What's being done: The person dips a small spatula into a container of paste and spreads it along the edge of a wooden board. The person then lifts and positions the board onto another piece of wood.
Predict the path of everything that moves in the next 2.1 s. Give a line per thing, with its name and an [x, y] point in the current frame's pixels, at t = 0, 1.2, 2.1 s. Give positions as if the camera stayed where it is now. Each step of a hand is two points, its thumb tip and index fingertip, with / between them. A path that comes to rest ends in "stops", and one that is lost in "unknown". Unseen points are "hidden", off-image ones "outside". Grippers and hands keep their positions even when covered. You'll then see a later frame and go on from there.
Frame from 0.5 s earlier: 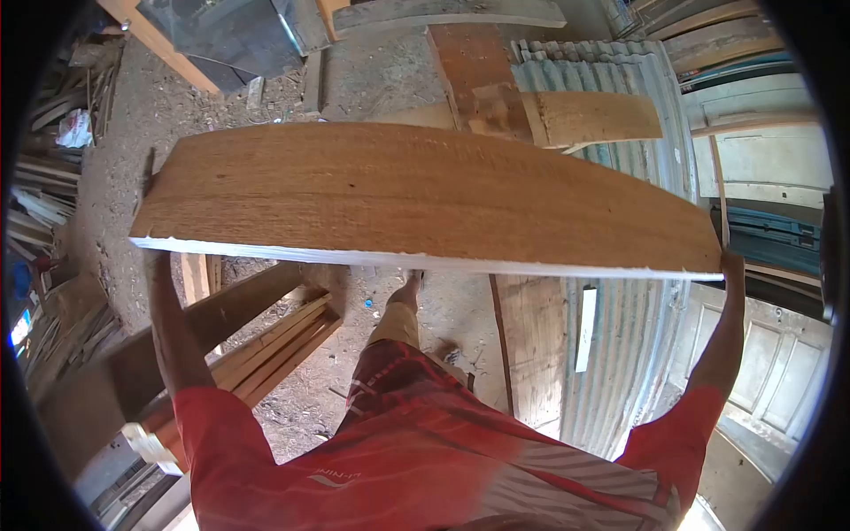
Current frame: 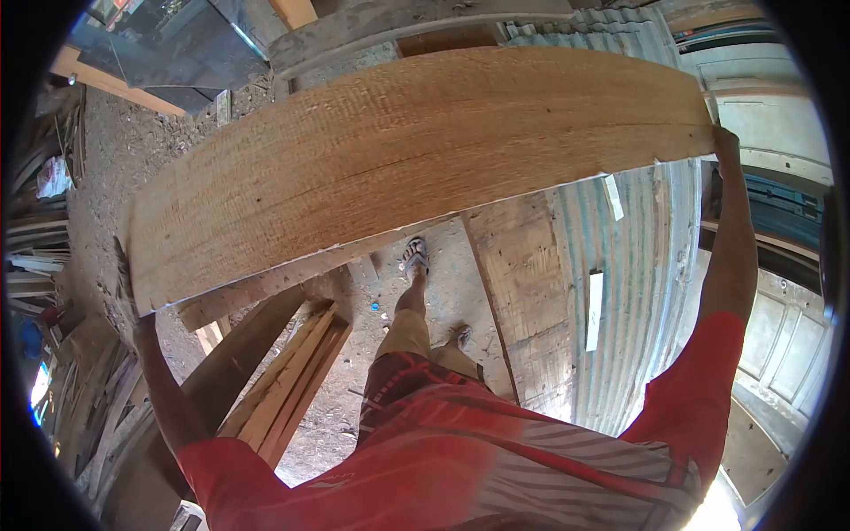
wide wooden board with white paste on its edge: [405, 149] [458, 107] [449, 134]
left hand: [136, 257]/[128, 244] [124, 255]/[125, 244] [246, 316]/[231, 279]
right hand: [711, 126]/[708, 131] [697, 84]/[692, 84] [686, 232]/[670, 225]

